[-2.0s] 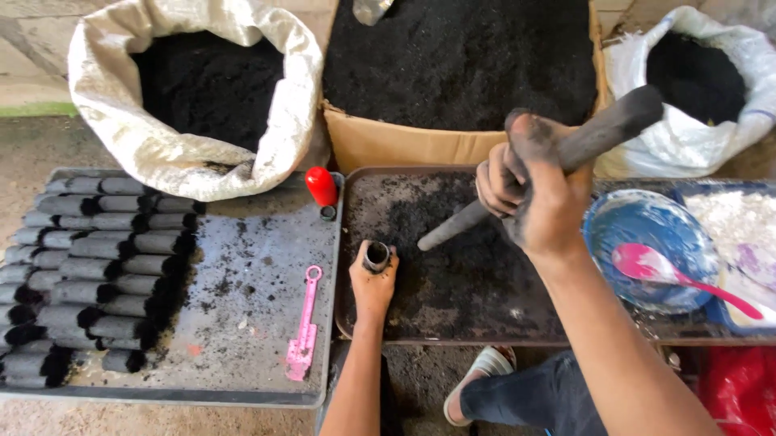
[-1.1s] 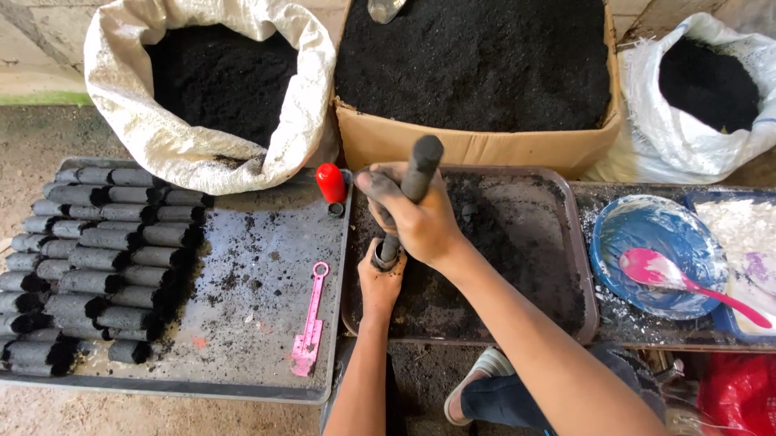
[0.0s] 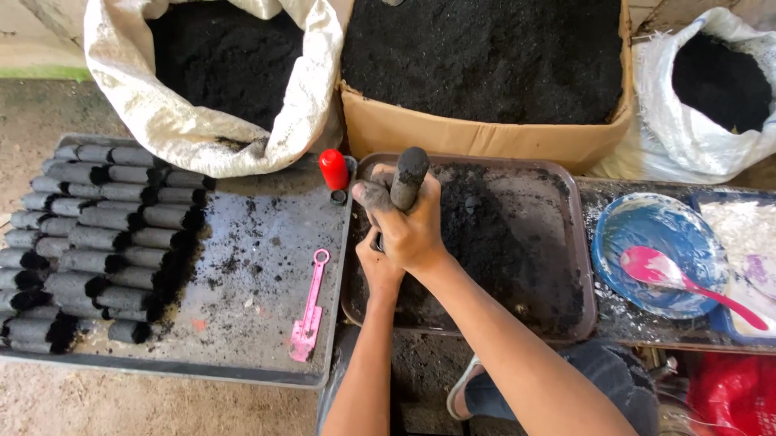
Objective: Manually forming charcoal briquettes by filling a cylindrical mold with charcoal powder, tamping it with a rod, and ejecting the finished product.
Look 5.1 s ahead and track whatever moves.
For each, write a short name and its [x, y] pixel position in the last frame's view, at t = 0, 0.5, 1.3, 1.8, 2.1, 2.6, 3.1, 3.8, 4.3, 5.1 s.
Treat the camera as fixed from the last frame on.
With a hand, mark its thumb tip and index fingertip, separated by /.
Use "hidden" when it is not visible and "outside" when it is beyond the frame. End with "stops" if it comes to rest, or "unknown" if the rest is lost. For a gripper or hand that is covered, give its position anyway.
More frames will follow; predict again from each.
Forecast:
dark wooden tamping rod: [400, 197] [403, 184] [364, 201] [397, 185] [397, 198] [394, 194] [401, 189] [401, 196] [404, 198] [402, 204]
left hand: [408, 230]/[396, 239] [403, 233]/[400, 243] [409, 227]/[404, 235] [399, 231]/[398, 236] [399, 233]/[392, 243] [407, 237]/[394, 253] [402, 233]/[391, 248] [405, 231]/[398, 232] [412, 229]/[403, 221] [399, 259]/[380, 252]
right hand: [356, 177]/[374, 216] [359, 170]/[381, 207] [333, 192]/[358, 219] [349, 180]/[371, 206] [350, 185]/[379, 221] [357, 178]/[379, 212] [353, 181]/[379, 213] [362, 185]/[388, 220] [367, 180]/[389, 217] [359, 189]/[378, 219]

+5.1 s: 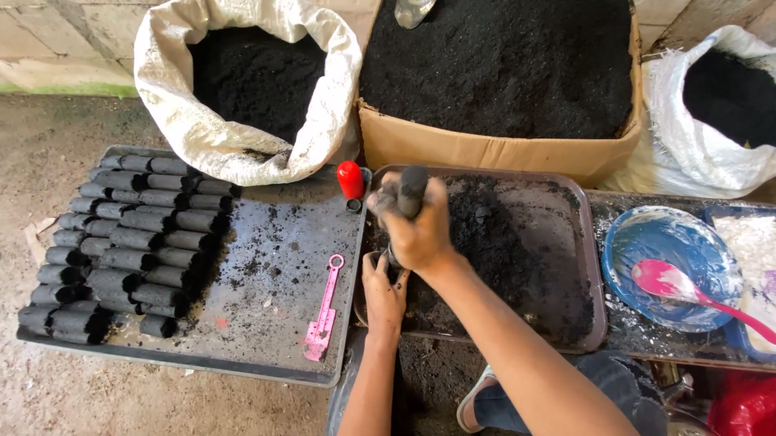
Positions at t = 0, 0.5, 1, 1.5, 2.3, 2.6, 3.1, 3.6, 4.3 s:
dark wooden tamping rod: [406, 210] [393, 225] [396, 219] [398, 212] [415, 193] [398, 201] [400, 218] [409, 204] [469, 205]
right hand: [368, 196]/[384, 223] [360, 219]/[378, 239] [358, 211]/[381, 235] [364, 198]/[387, 226] [380, 176]/[399, 203] [362, 193]/[389, 218] [358, 215]/[387, 238] [372, 201]/[401, 223] [436, 173]/[453, 202]

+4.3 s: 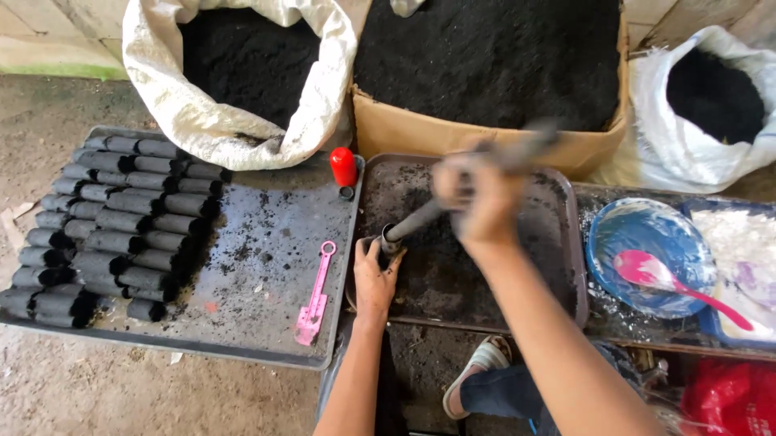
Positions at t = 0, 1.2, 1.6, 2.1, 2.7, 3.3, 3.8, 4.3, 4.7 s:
dark wooden tamping rod: [467, 185] [620, 287] [590, 346] [549, 347] [498, 317] [396, 329] [366, 317] [354, 321] [357, 321]
metal tube mold: [389, 241] [389, 226] [390, 223] [395, 246] [367, 244] [320, 239] [310, 250] [300, 260] [301, 260]
left hand: [403, 249]/[383, 241] [377, 220]/[391, 220] [387, 224]/[393, 220] [373, 232]/[392, 240] [362, 248]/[374, 230] [314, 225]/[333, 231] [309, 239]/[321, 249] [298, 251]/[314, 262] [299, 250]/[311, 261]
right hand: [436, 153]/[452, 181] [610, 287]/[600, 323] [587, 341]/[563, 308] [557, 394]/[536, 370] [512, 358]/[499, 357] [421, 368]/[433, 348] [379, 343]/[394, 325] [367, 346]/[381, 328] [364, 344]/[379, 326]

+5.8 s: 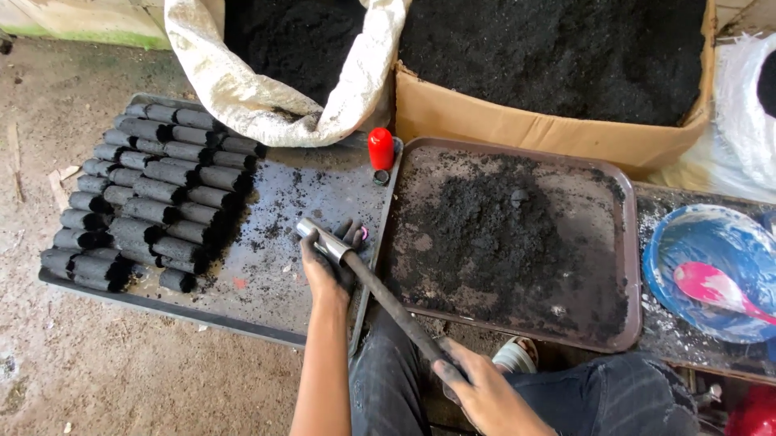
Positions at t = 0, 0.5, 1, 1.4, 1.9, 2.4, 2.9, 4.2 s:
dark wooden tamping rod: [404, 320] [408, 318] [390, 316] [428, 323] [519, 334] [521, 331] [568, 315] [700, 232]
metal tube mold: [324, 241] [350, 241] [343, 246] [348, 232] [400, 221] [429, 234] [433, 233] [482, 253]
left hand: [317, 232]/[325, 226] [339, 217]/[355, 225] [343, 225]/[347, 240] [341, 207]/[347, 210] [430, 217]/[415, 206] [457, 237]/[447, 232] [459, 235]/[447, 232] [493, 262]/[490, 257]
right hand: [430, 357]/[441, 337] [426, 346]/[441, 325] [400, 340]/[418, 327] [449, 346]/[439, 321] [547, 373]/[523, 370] [543, 366]/[527, 346] [616, 343]/[559, 307] outside/[752, 249]

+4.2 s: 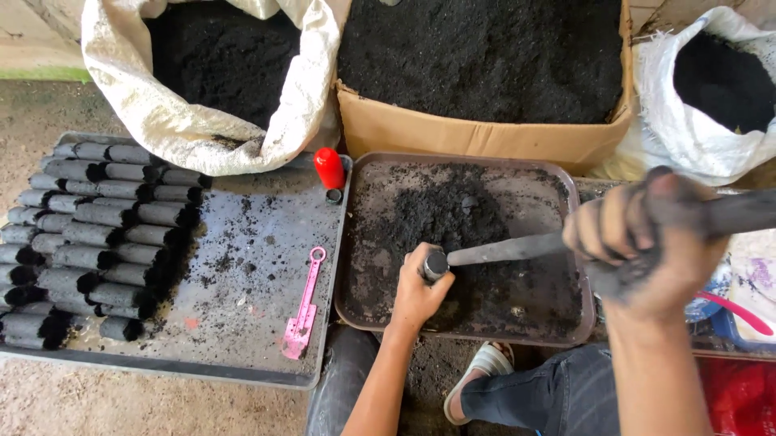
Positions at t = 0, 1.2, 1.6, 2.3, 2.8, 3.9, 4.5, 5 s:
dark wooden tamping rod: [600, 236] [510, 192] [472, 220] [463, 205] [596, 184] [498, 233] stops
metal tube mold: [434, 265] [425, 269] [426, 270] [435, 243] [434, 226] [391, 257] [371, 246] [417, 270]
left hand: [446, 273]/[441, 268] [442, 273]/[435, 270] [443, 271]/[438, 260] [471, 234]/[456, 232] [458, 233]/[443, 218] [371, 230]/[367, 247] [389, 246]/[371, 234] [438, 266]/[428, 256]
right hand: [654, 191]/[646, 248] [451, 181]/[468, 224] [433, 200]/[452, 248] [419, 193]/[437, 241] [555, 146]/[564, 163] [456, 210]/[459, 189] [429, 284]/[420, 263] [483, 237]/[473, 226]

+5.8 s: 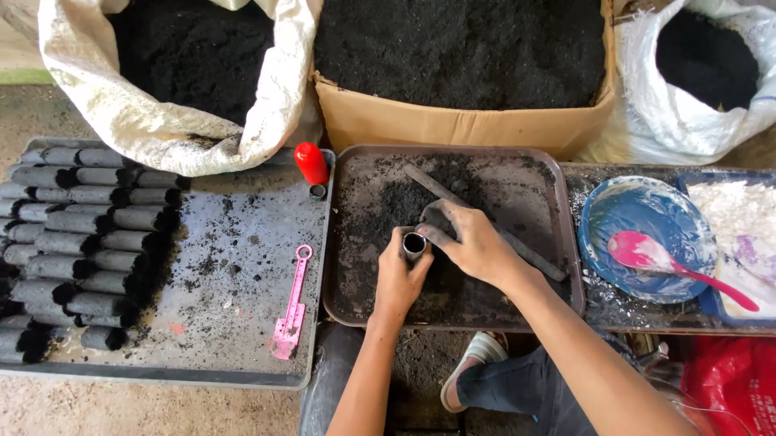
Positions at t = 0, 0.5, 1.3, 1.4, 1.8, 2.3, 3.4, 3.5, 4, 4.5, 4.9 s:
metal tube mold: [413, 247] [412, 247] [360, 250] [365, 247] [369, 240] [369, 241] hidden hidden [366, 251] stops
left hand: [431, 249]/[418, 236] [428, 246]/[417, 237] [377, 243]/[369, 236] [381, 240]/[372, 233] [391, 237]/[379, 229] [391, 237]/[380, 234] [384, 243]/[374, 236] stops
right hand: [425, 222]/[427, 217] [439, 211]/[447, 209] [451, 224]/[458, 219] [432, 222]/[433, 225] [375, 239]/[377, 212] [381, 244]/[370, 217] [367, 257]/[355, 242] [365, 251]/[361, 242] [447, 247]/[446, 227] [474, 270]/[464, 252] [469, 266]/[469, 262]

